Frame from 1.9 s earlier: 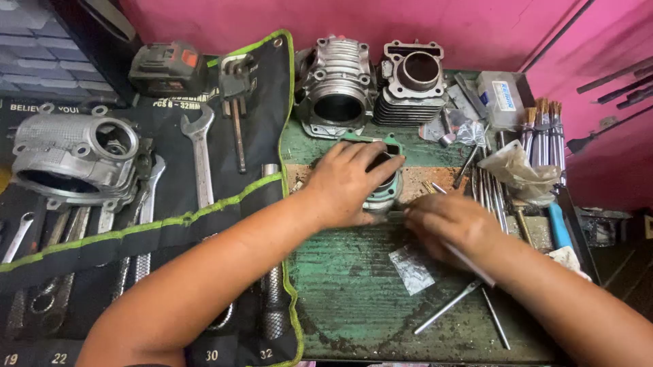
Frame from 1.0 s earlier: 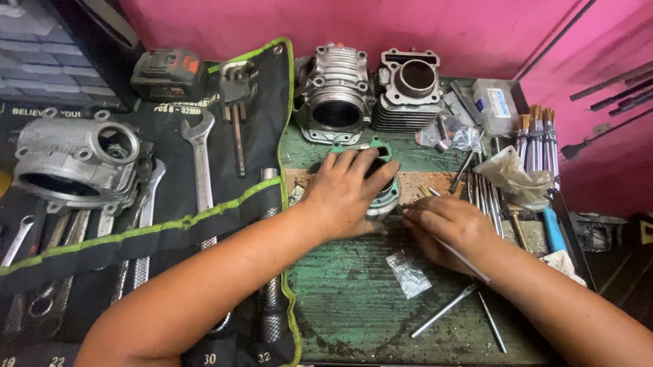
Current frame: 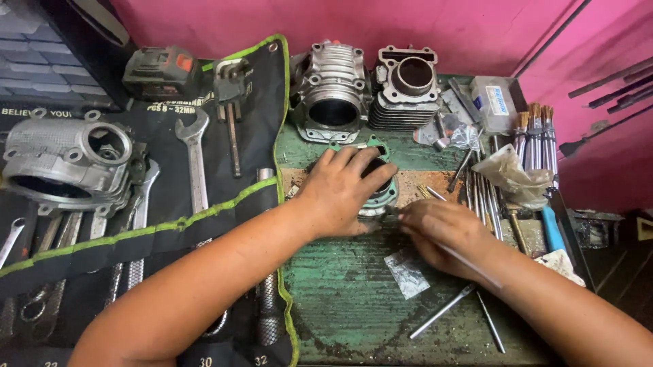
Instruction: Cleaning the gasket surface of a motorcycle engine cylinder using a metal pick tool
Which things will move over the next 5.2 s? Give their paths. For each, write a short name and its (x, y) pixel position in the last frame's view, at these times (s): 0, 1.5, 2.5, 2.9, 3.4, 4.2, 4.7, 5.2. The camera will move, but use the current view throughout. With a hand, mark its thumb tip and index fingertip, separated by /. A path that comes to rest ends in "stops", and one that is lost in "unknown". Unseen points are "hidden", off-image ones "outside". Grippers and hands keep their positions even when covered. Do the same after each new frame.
long thin pick tool: (449, 250) (452, 239) (448, 241) (448, 244) (455, 231) (454, 238) (462, 227) (457, 230)
right hand: (405, 229)/(405, 228) (411, 219)/(412, 214) (405, 225)/(403, 217) (402, 226)/(401, 223) (411, 216)/(412, 213) (407, 223)/(406, 223) (418, 214)/(415, 214) (414, 214)/(414, 212)

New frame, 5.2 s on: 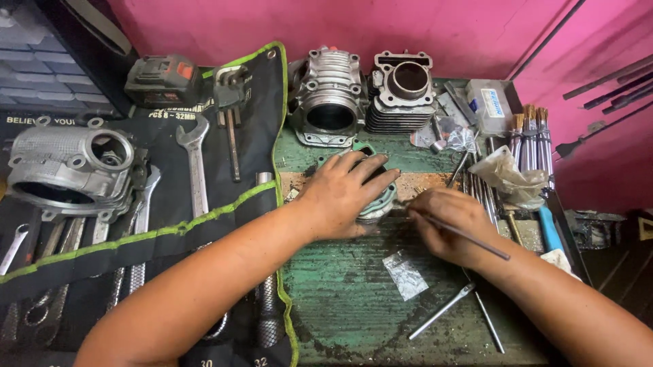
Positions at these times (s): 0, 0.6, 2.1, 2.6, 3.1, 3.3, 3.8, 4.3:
long thin pick tool: (453, 230) (453, 235) (458, 223) (460, 219) (464, 203) (463, 212) (455, 233) (444, 240)
right hand: (411, 216)/(411, 214) (408, 220)/(406, 218) (408, 211)/(409, 204) (412, 208)/(408, 202) (420, 190)/(415, 185) (414, 201)/(412, 197) (404, 217)/(402, 209) (399, 221)/(399, 221)

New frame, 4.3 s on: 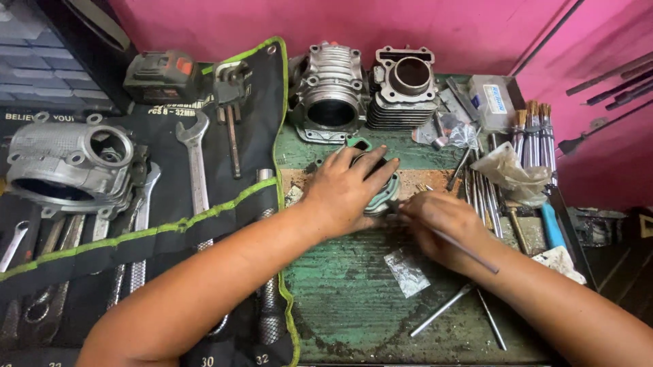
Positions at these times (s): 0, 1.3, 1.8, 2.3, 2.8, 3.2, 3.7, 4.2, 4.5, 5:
long thin pick tool: (447, 238) (450, 236) (437, 250) (450, 229) (445, 245) (448, 244) (451, 248) (429, 268) (442, 249) (444, 249)
right hand: (402, 218)/(401, 218) (409, 212)/(400, 209) (394, 234)/(385, 223) (407, 212)/(402, 206) (404, 225)/(396, 221) (400, 226)/(396, 221) (403, 227)/(398, 217) (393, 235)/(389, 234) (402, 226)/(404, 229) (401, 228)/(399, 229)

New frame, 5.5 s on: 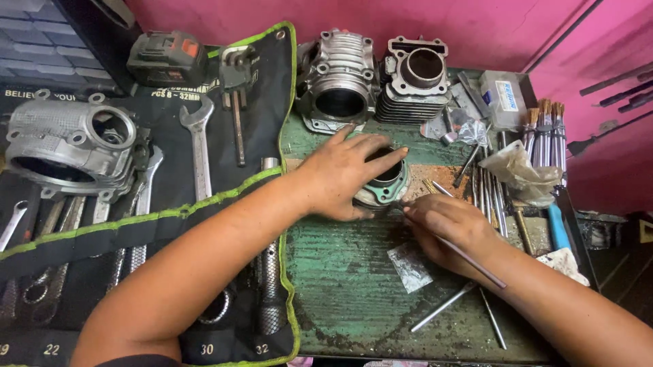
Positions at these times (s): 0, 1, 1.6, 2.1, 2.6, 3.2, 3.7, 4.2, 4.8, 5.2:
long thin pick tool: (453, 247) (446, 256) (445, 255) (457, 234) (456, 246) (457, 242) (459, 230) (462, 230) (443, 255) (448, 241)
left hand: (366, 216)/(402, 152) (379, 229)/(402, 156) (370, 224)/(409, 163) (376, 225)/(409, 161) (375, 225)/(409, 161) (373, 225)/(409, 162) (374, 225)/(409, 161) (374, 225)/(409, 162) (375, 225)/(408, 161) (380, 223)/(410, 158)
right hand: (409, 221)/(408, 223) (414, 237)/(406, 225) (412, 237)/(402, 222) (414, 214)/(412, 207) (412, 223)/(408, 217) (415, 217)/(410, 215) (418, 211)/(418, 211) (418, 211)/(419, 211) (411, 240)/(401, 223) (411, 222)/(414, 216)

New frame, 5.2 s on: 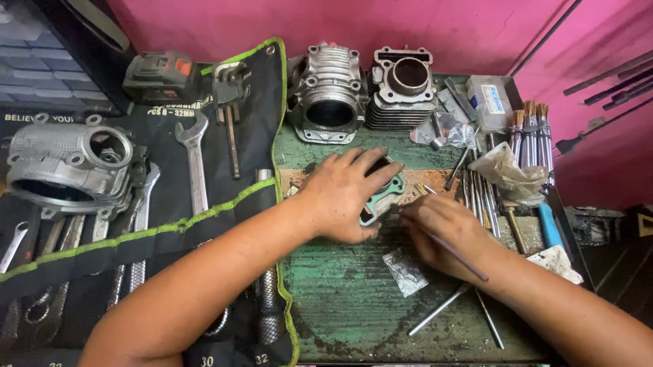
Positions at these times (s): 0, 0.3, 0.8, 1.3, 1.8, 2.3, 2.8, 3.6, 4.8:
long thin pick tool: (441, 244) (453, 250) (440, 256) (439, 256) (447, 255) (462, 221) (450, 246) (450, 244) (442, 253)
right hand: (404, 227)/(406, 220) (404, 236)/(400, 227) (408, 241)/(392, 231) (402, 230)/(393, 226) (410, 229)/(400, 222) (407, 215)/(408, 211) (396, 229)/(399, 227) (399, 232)/(399, 228) (391, 235)/(387, 230)

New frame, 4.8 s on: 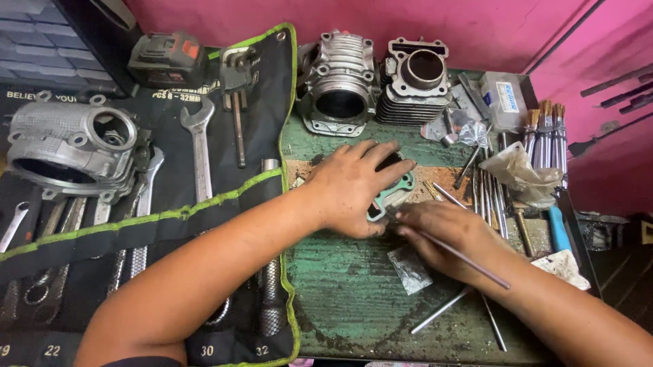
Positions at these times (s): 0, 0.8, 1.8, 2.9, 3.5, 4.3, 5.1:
long thin pick tool: (452, 252) (453, 238) (450, 245) (453, 245) (454, 234) (459, 231) (464, 217)
left hand: (381, 227)/(411, 162) (380, 226)/(410, 165) (382, 227)/(412, 164) (392, 221)/(402, 162) (402, 231)/(383, 180) (380, 250)/(394, 168) (385, 238)/(393, 173)
right hand: (400, 231)/(396, 226) (405, 220)/(400, 215) (407, 221)/(407, 214) (412, 215)/(409, 211) (414, 206)/(411, 202) (417, 205)/(416, 200) (412, 204)/(408, 192)

